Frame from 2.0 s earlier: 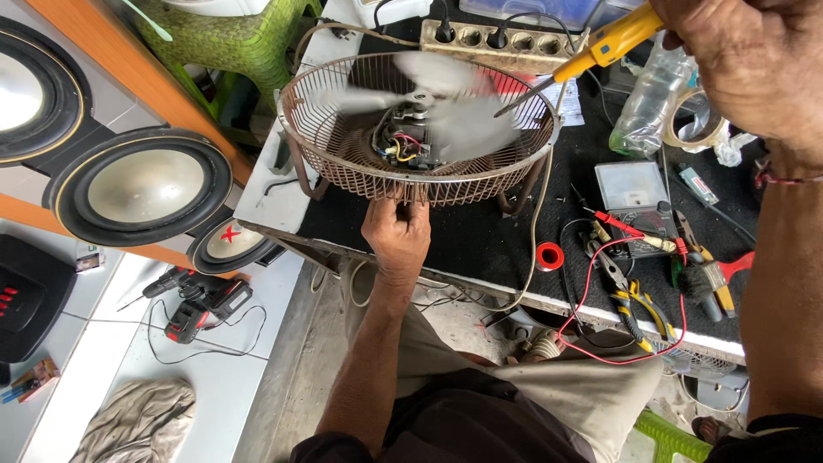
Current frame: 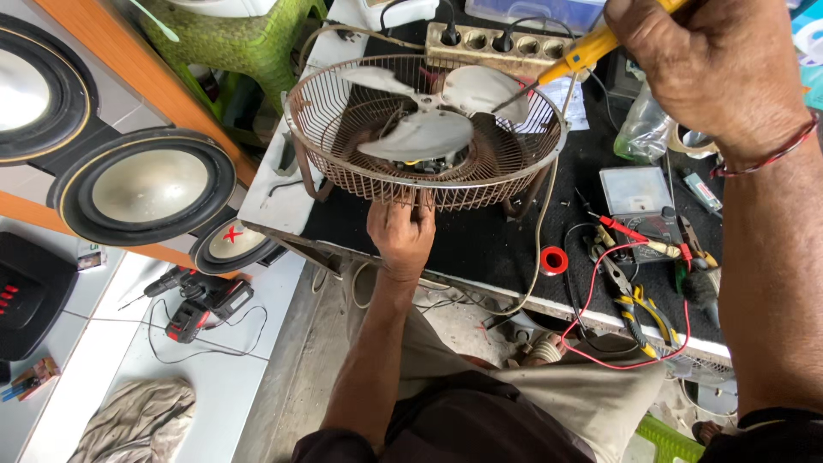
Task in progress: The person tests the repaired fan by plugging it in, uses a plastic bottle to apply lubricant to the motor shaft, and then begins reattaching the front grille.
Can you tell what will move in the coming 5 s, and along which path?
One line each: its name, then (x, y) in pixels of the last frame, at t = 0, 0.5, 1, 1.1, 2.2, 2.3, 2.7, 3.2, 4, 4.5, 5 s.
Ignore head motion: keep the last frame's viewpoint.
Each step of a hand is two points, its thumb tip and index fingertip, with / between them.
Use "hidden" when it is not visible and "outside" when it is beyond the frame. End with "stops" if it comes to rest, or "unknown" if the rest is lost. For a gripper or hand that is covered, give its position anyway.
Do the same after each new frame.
yellow-handled screwdriver: hidden (510, 30) (605, 21) (626, 26) (653, 73) (656, 73) (651, 72) (566, 30) (560, 37) (555, 41) (536, 29)
left hand: (425, 186)/(414, 179) (423, 189)/(413, 187) (421, 187)/(416, 198) (425, 188)/(415, 205) (418, 191)/(417, 177) (417, 192)/(413, 175) (414, 185)/(417, 193) (418, 193)/(421, 195) stops

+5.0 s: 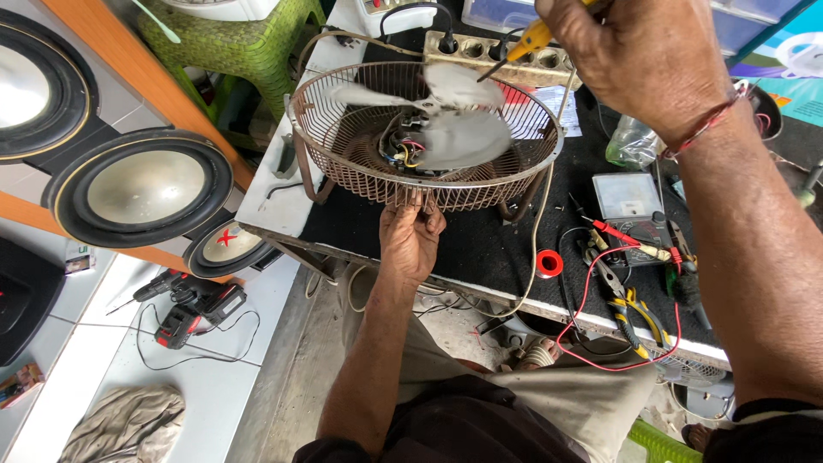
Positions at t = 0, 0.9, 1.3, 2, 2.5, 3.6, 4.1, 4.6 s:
yellow-handled screwdriver: (531, 39) (492, 72) (527, 15) (690, 200) (686, 234) (633, 220) (678, 200) (715, 83)
left hand: (421, 194)/(417, 203) (422, 195)/(422, 206) (421, 196)/(423, 204) (416, 197)/(414, 208) (417, 194)/(414, 205) (412, 229)/(409, 222) (388, 225)/(385, 218) (393, 212)/(388, 203)
right hand: outside/(592, 23) (499, 27)/(528, 39) outside/(657, 6) (778, 196)/(757, 183) (746, 228)/(733, 226) (617, 219)/(643, 207) (686, 204)/(735, 181) (766, 12)/(796, 8)

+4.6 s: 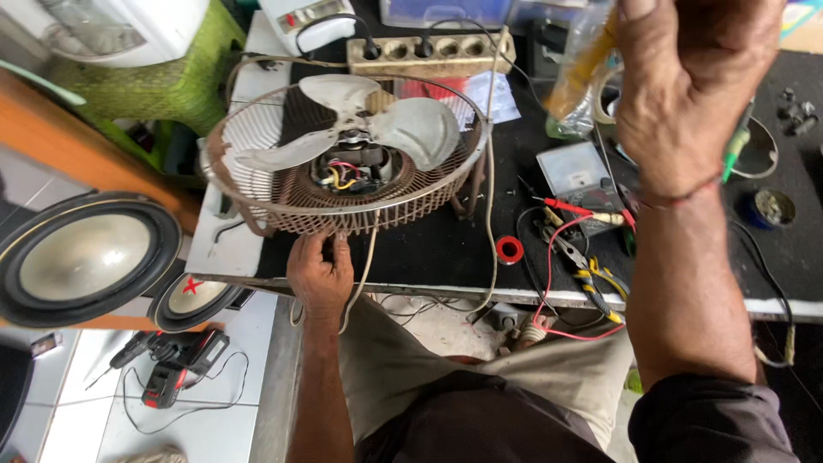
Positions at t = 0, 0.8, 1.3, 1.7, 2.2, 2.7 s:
yellow-handled screwdriver: (581, 71) (479, 158) (479, 158) (479, 158) hidden hidden
metal three-blade fan with rusty wire cage: (347, 153) (326, 176) (347, 170) (359, 161) stops
beige power cord with plug: (490, 165) (493, 149) (495, 142) (507, 170) (470, 199) (470, 199)
left hand: (338, 236)/(332, 228) (332, 256)/(330, 234) (338, 240)/(335, 227) (344, 235)/(329, 226) (339, 236)/(325, 243) (337, 238)/(325, 236)

